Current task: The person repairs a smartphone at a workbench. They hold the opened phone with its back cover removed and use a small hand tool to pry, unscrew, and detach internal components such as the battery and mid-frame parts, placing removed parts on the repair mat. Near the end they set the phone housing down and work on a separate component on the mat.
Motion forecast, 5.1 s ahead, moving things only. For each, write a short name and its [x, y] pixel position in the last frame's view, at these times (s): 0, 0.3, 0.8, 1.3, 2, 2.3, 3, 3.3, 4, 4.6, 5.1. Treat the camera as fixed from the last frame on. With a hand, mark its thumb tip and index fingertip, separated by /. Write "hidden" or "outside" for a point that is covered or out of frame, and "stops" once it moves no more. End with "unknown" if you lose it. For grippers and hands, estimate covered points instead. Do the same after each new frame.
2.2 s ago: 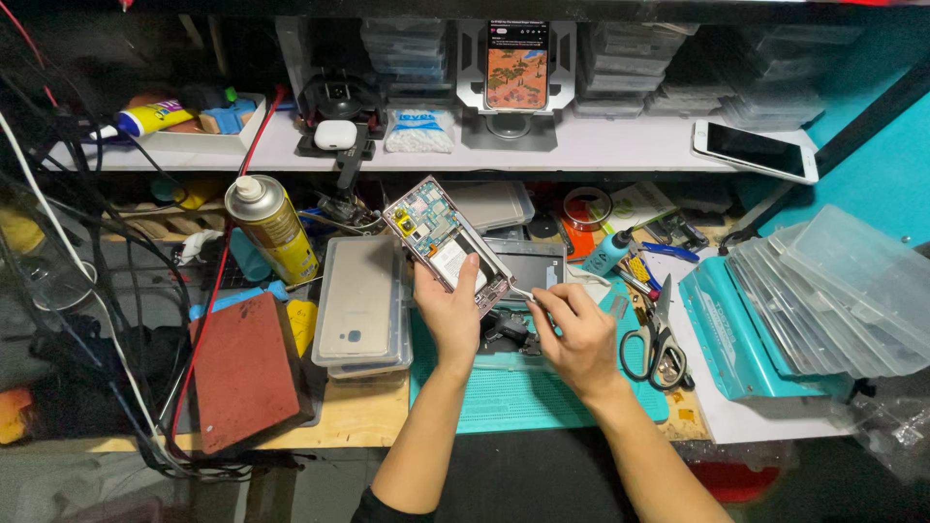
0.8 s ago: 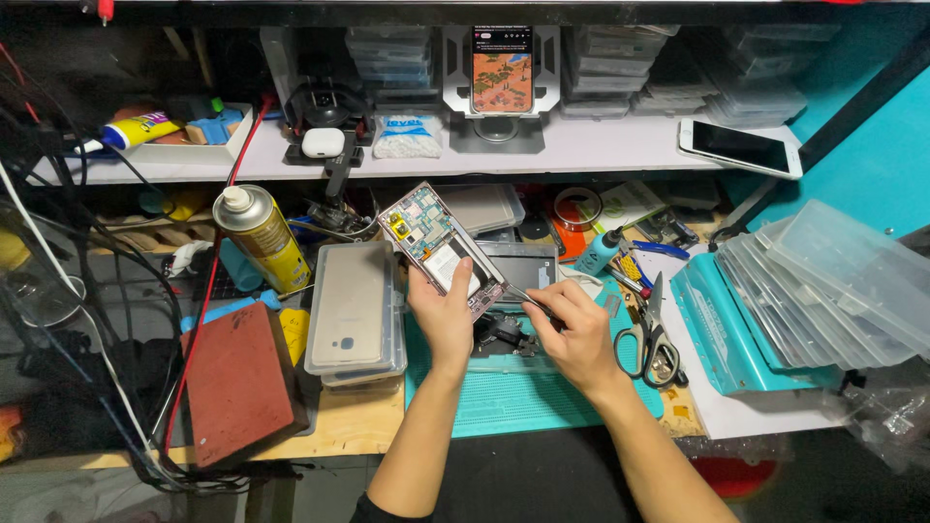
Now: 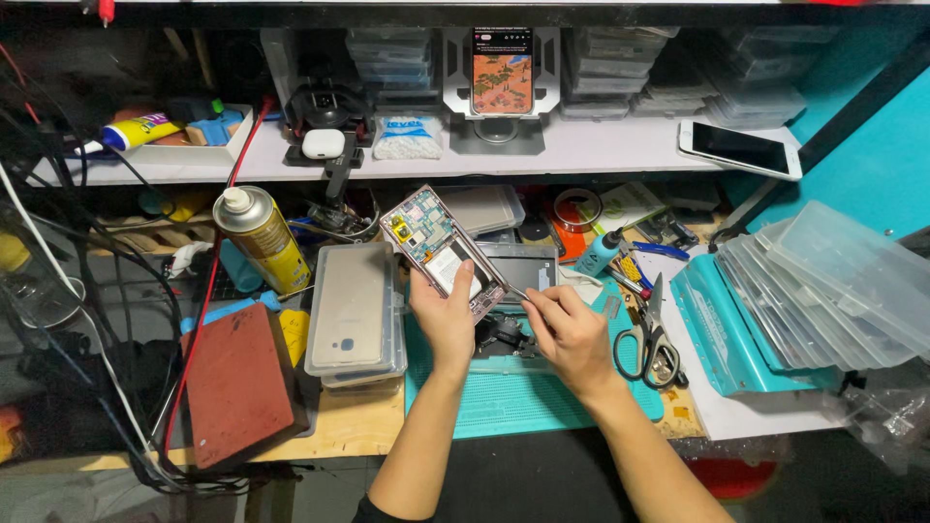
opened pink smartphone housing: [445, 254] [448, 253] [410, 250] [441, 256] [495, 269] [487, 272] [473, 256] [470, 260] [444, 262] [401, 236] [401, 244]
metal tweezers: [529, 301] [542, 295] [580, 317] [572, 285] [589, 290] [582, 288] [584, 280] [580, 280] [585, 283] [618, 293] [560, 310]
pink stylus pen: hidden hidden hidden hidden hidden hidden hidden [542, 274] [535, 278] [550, 283] [499, 346]
phone motherboard with cameras: [423, 228] [426, 227] [387, 224] [419, 226] [470, 249] [461, 252] [440, 237] [438, 242] [410, 246] [362, 227] [366, 230]
left hand: [467, 263]/[449, 253] [469, 264]/[451, 251] [431, 262]/[407, 243] [454, 273]/[436, 242] [503, 280]/[502, 260] [498, 281]/[497, 261] [498, 277]/[485, 256] [499, 282]/[485, 266] [473, 280]/[457, 262] [434, 254]/[409, 236] [428, 262]/[416, 245]
right hand: [527, 305]/[530, 292] [543, 300]/[541, 293] [580, 317]/[579, 320] [576, 293]/[569, 283] [554, 281]/[549, 269] [547, 281]/[542, 269] [551, 275]/[544, 271] [547, 279]/[542, 275] [554, 287]/[549, 290] [584, 299]/[584, 296] [532, 347]/[537, 338]

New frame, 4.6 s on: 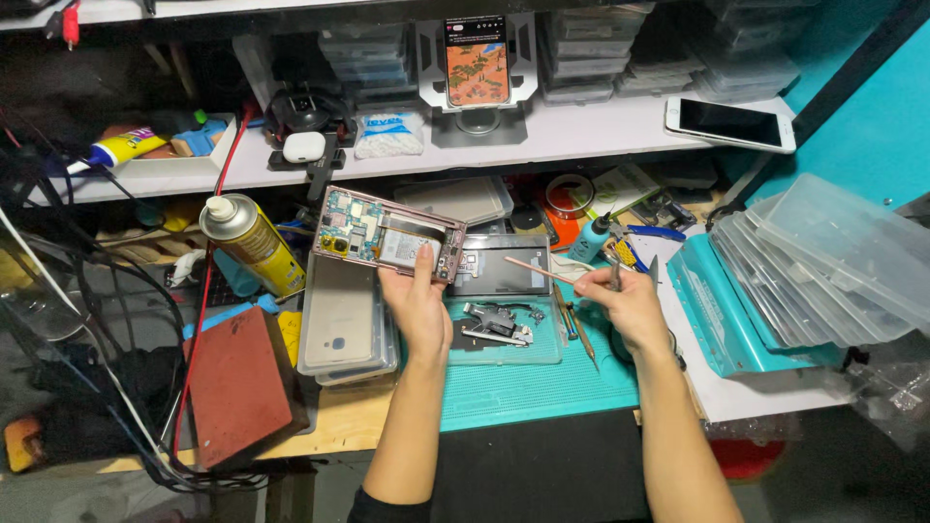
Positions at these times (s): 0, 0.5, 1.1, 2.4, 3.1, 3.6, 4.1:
opened pink smartphone housing: [391, 234] [392, 242] [492, 262] [502, 278] stops
metal tweezers: [615, 278] [557, 298] [585, 268] [566, 271] [568, 260] [548, 274] [544, 273]
pink stylus pen: [542, 272] [495, 337] [507, 341] stops
phone motherboard with cameras: [352, 227] [356, 229] [479, 231] [498, 240] [498, 241] [488, 241] [489, 242]
left hand: [424, 250]/[399, 233] [419, 258]/[407, 242] [500, 288]/[499, 261] [476, 268]/[492, 264] [475, 271]/[493, 262] [474, 272]/[488, 270] [478, 273]/[491, 269]
right hand: [581, 286]/[581, 283] [531, 336]/[536, 327] [554, 266]/[551, 259] [528, 284]/[529, 273] [544, 256]/[545, 237] [532, 272]/[538, 263] [530, 272]/[537, 263]

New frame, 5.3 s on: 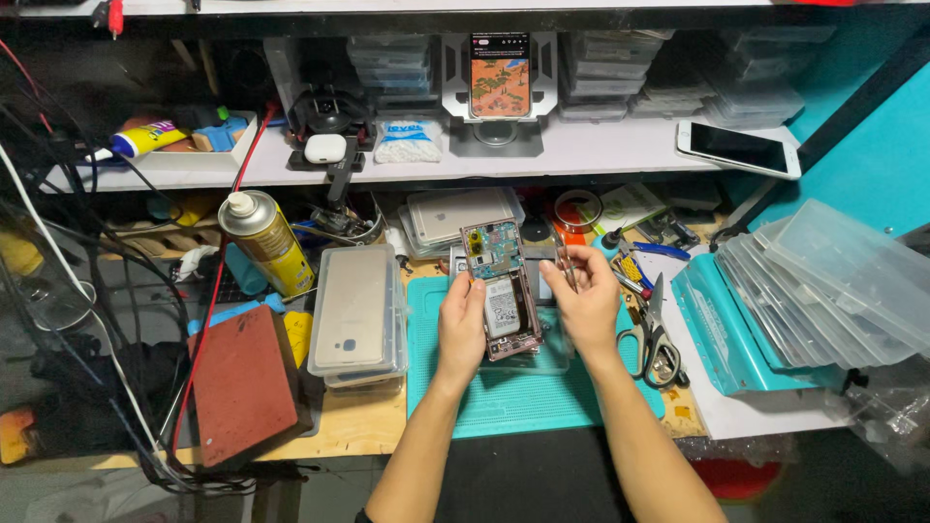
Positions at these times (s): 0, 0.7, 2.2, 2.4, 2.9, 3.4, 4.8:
metal tweezers: [567, 266] [556, 266] [546, 265] [553, 265] [558, 265] [558, 263] [540, 278]
phone motherboard with cameras: [494, 251] [497, 261] [497, 262] [500, 267] [506, 271] [503, 269] [500, 264]
left hand: [481, 281]/[493, 280] [500, 291]/[495, 281] [505, 300]/[480, 273] [504, 302]/[480, 271] [509, 312]/[491, 278] [511, 311]/[493, 278] [513, 302]/[480, 257]
right hand: [544, 264]/[559, 248] [535, 271]/[532, 269] [536, 262]/[536, 253] [541, 264]/[540, 256] [547, 266]/[545, 260] [543, 264]/[548, 251] [519, 276]/[526, 265]

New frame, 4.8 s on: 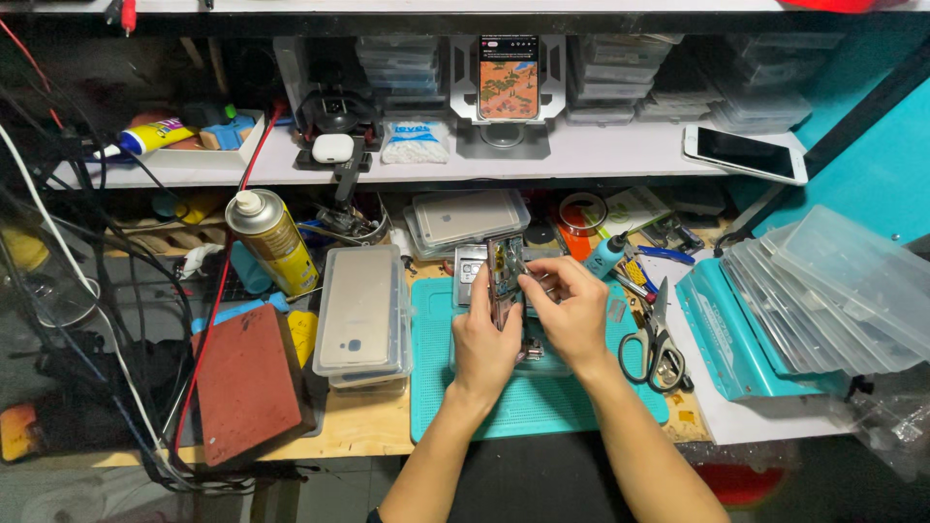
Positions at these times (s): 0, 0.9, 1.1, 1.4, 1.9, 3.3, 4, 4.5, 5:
opened pink smartphone housing: [506, 283] [502, 286] [506, 302] [506, 303] [506, 304] [506, 307] stops
left hand: [518, 305]/[485, 259] [515, 305]/[482, 262] [515, 305]/[490, 265] [515, 304]/[492, 265] [515, 306]/[493, 264] [514, 305]/[494, 267] [509, 312]/[493, 268] [511, 314]/[498, 271] [512, 314]/[500, 273]
right hand: [525, 278]/[531, 267] [516, 280]/[524, 270] [537, 270]/[538, 258] [532, 269]/[534, 255] [533, 269]/[533, 257] [527, 270]/[531, 258] [546, 271]/[547, 257] stops

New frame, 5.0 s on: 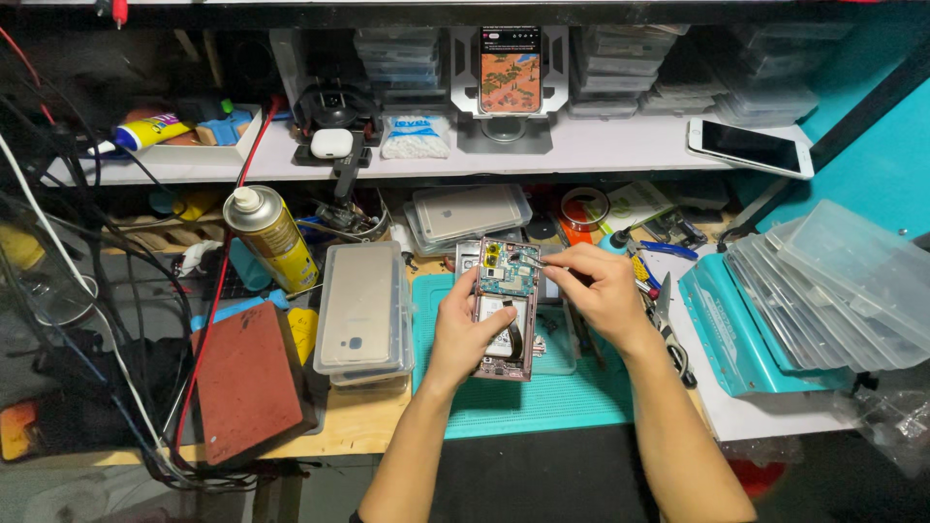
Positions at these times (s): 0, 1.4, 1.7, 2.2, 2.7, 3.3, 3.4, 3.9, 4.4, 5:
opened pink smartphone housing: [504, 308] [477, 282] [469, 283] [497, 287] [493, 286] [483, 277] [483, 275] [497, 274] stops
metal tweezers: [559, 267] [545, 323] [566, 296] [549, 286] [547, 284] [551, 274] [554, 274] [571, 274] [573, 275] [561, 273]
phone motherboard with cameras: [507, 270] [468, 247] [457, 250] [489, 253] [485, 252] [469, 245] [472, 243] [486, 240] stops
left hand: [514, 310]/[501, 269] [481, 277]/[462, 247] [472, 277]/[453, 252] [502, 285]/[487, 262] [507, 296]/[483, 261] [489, 277]/[470, 253] [484, 270]/[471, 248] [499, 271]/[488, 250] [495, 267]/[492, 253] [507, 277]/[492, 257]
right hand: [550, 272]/[548, 259] [552, 323]/[553, 320] [563, 295]/[564, 290] [534, 285]/[539, 276] [531, 283]/[530, 277] [537, 273]/[542, 259] [540, 269]/[545, 255] [559, 270]/[565, 259] [558, 269]/[566, 257] [548, 274]/[553, 262]

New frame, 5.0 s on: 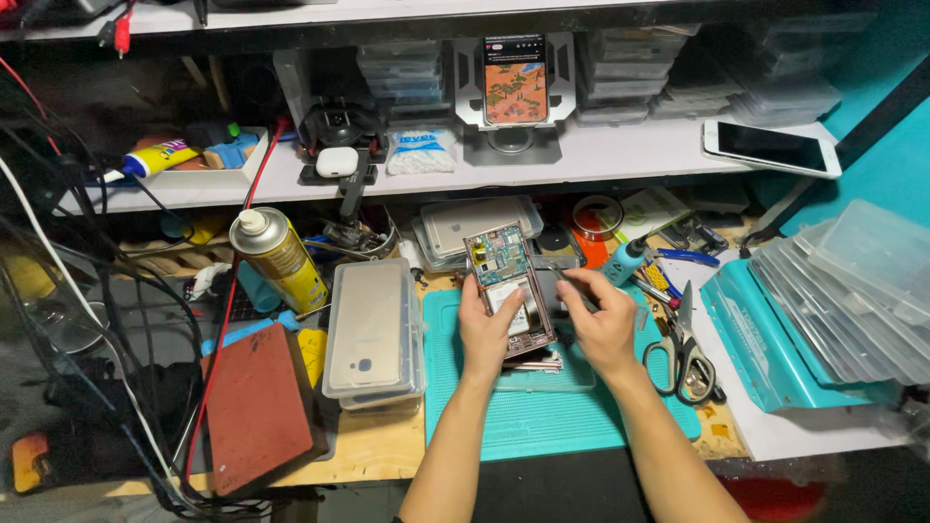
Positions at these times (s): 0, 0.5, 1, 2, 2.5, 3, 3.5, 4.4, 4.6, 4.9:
opened pink smartphone housing: [510, 291] [509, 289] [508, 288] [503, 294] [507, 293] [509, 294] [510, 295] [419, 264] [416, 265] [416, 255]
metal tweezers: [575, 285] [576, 293] [573, 295] [558, 289] [553, 283] [549, 281] [547, 283] [585, 290] [559, 311] [550, 329]
phone motherboard with cameras: [498, 256] [499, 255] [497, 256] [491, 265] [496, 267] [499, 269] [502, 268] [547, 286] [519, 307] [511, 337]
left hand: [519, 290]/[504, 270] [514, 289]/[503, 275] [513, 290]/[502, 276] [503, 287]/[491, 268] [506, 289]/[496, 273] [509, 290]/[499, 273] [511, 289]/[503, 272] [424, 272]/[413, 255] [417, 276]/[399, 250] [426, 272]/[405, 242]
right hand: [562, 286]/[567, 273] [561, 292]/[560, 280] [553, 291]/[549, 284] [554, 291]/[549, 288] [550, 283]/[544, 281] [550, 282]/[544, 283] [550, 285]/[543, 285] [590, 297]/[585, 295] [561, 310]/[559, 311] [551, 330]/[549, 331]

